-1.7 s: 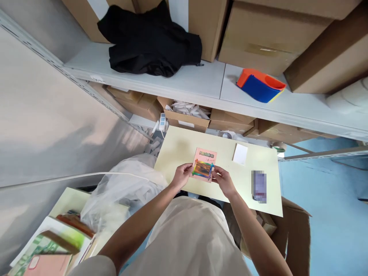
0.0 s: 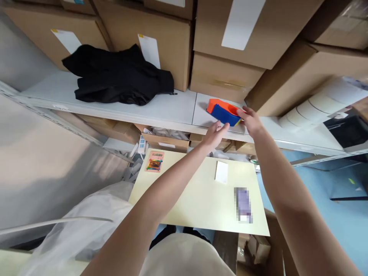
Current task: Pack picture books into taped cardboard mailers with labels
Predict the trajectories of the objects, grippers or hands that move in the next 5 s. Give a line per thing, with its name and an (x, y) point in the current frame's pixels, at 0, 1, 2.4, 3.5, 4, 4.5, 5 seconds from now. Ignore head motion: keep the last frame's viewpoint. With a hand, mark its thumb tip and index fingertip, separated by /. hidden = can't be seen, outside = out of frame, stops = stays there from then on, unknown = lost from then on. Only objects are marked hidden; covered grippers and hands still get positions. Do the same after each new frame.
orange and blue tape dispenser: (224, 113) (220, 199) stops
left hand: (227, 123)/(224, 121) (220, 213)/(218, 201) (177, 231)/(175, 222) outside outside outside outside/(94, 274)
right hand: (239, 108)/(239, 106) (225, 212)/(228, 201) (201, 213)/(197, 209) outside (92, 267)/(95, 266) outside (111, 248)/(107, 249)

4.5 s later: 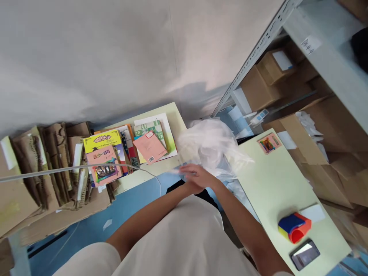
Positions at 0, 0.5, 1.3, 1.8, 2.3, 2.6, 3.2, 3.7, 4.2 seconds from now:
small pink picture book: (269, 143) (269, 143) (269, 143) (269, 143) (269, 143) (269, 143) (269, 143) (269, 143) (280, 152)
white foam wrap sheet: hidden (209, 166) (243, 172) (303, 196) (291, 203) (288, 194) (271, 182) (279, 180) (279, 180)
left hand: (200, 176)/(204, 182) (204, 166)/(205, 164) (217, 164)/(216, 160) (279, 178)/(272, 175) (258, 167)/(259, 161) (261, 156)/(261, 154) (249, 179)/(257, 169) (266, 158)/(264, 146) (270, 150)/(270, 149)
right hand: (189, 174)/(185, 169) (206, 159)/(201, 156) (258, 166)/(251, 163) (279, 189)/(283, 165) (305, 210)/(296, 209) (300, 213)/(300, 209) (265, 200)/(273, 197) (279, 174)/(281, 171) (277, 158)/(274, 156)

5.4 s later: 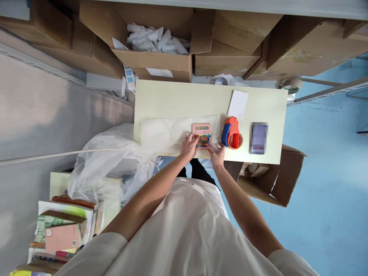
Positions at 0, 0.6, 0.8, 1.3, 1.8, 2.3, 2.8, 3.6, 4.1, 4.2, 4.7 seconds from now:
small pink picture book: (202, 135) (217, 131) (205, 130) (197, 129) (207, 133) (198, 123) (197, 126) (179, 125) (150, 96) (148, 91) (146, 96)
white foam wrap sheet: (178, 135) (192, 129) (186, 131) (188, 129) (198, 130) (197, 124) (197, 125) (179, 125) (150, 96) (148, 91) (148, 96)
left hand: (198, 148)/(200, 137) (211, 141)/(217, 137) (204, 134)/(206, 130) (192, 135)/(188, 128) (201, 135)/(200, 133) (190, 126)/(194, 126) (192, 135)/(191, 131) (173, 132)/(173, 131) (147, 106)/(148, 105) (142, 102)/(145, 102) (156, 128)/(157, 124)
right hand: (210, 146)/(219, 142) (217, 146)/(220, 145) (200, 148)/(204, 138) (188, 153)/(190, 140) (209, 142)/(210, 138) (190, 138)/(195, 131) (201, 138)/(204, 132) (187, 139)/(191, 132) (160, 114)/(162, 106) (157, 111)/(159, 102) (178, 138)/(181, 131)

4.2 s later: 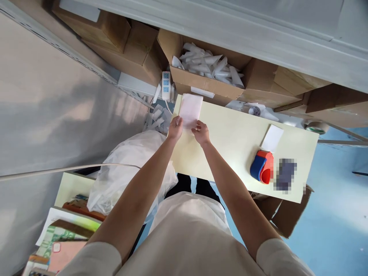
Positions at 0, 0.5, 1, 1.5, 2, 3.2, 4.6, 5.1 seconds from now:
brown cardboard mailer box: hidden hidden hidden outside outside outside (259, 247) (240, 177)
left hand: (181, 119)/(181, 118) (196, 152)/(194, 146) (191, 217)/(187, 209) outside outside outside (199, 247)/(192, 216) (195, 164)/(195, 152)
right hand: (193, 130)/(195, 121) (213, 163)/(213, 155) (216, 192)/(212, 183) outside/(140, 270) outside outside (324, 250)/(321, 238) (287, 208)/(282, 200)

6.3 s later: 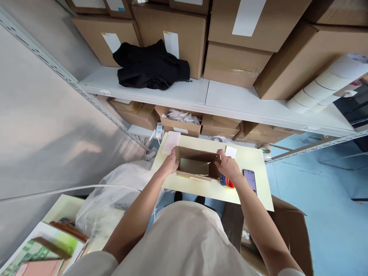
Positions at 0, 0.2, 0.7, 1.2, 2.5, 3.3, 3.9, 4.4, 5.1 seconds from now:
orange and blue tape dispenser: (228, 181) (228, 181) (228, 181) (228, 181) (228, 181) (227, 170) (227, 162) (207, 165) (204, 165)
brown cardboard mailer box: (197, 164) (198, 163) (196, 165) (196, 169) (199, 168) (199, 167) (200, 171) (198, 173) (197, 174)
left hand: (178, 161)/(176, 146) (178, 161)/(177, 147) (183, 165)/(183, 159) (181, 169)/(181, 161) (185, 166)/(184, 156) (195, 175)/(197, 162) (195, 179)/(198, 166) (194, 161)/(197, 160) (191, 160)/(190, 161)
right hand: (217, 162)/(218, 153) (219, 160)/(216, 150) (215, 166)/(213, 152) (215, 178)/(213, 179) (215, 171)/(214, 163) (222, 178)/(224, 174) (235, 166)/(231, 163) (217, 160)/(215, 166) (214, 161)/(214, 166)

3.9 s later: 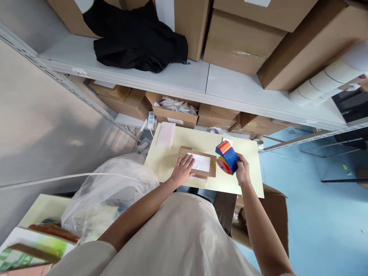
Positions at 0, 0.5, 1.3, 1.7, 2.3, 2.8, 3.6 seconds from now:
orange and blue tape dispenser: (227, 156) (201, 166) (200, 164) (209, 164) (208, 160) (219, 161) (227, 159)
left hand: (193, 172)/(196, 160) (192, 155)/(195, 153) (189, 154)/(188, 156) (173, 157)/(171, 159) unknown
right hand: (235, 160)/(230, 156) (216, 154)/(214, 160) (214, 155)/(213, 160) (218, 158)/(218, 161) (216, 158)/(216, 161) (222, 159)/(222, 163) (225, 158)/(223, 162)

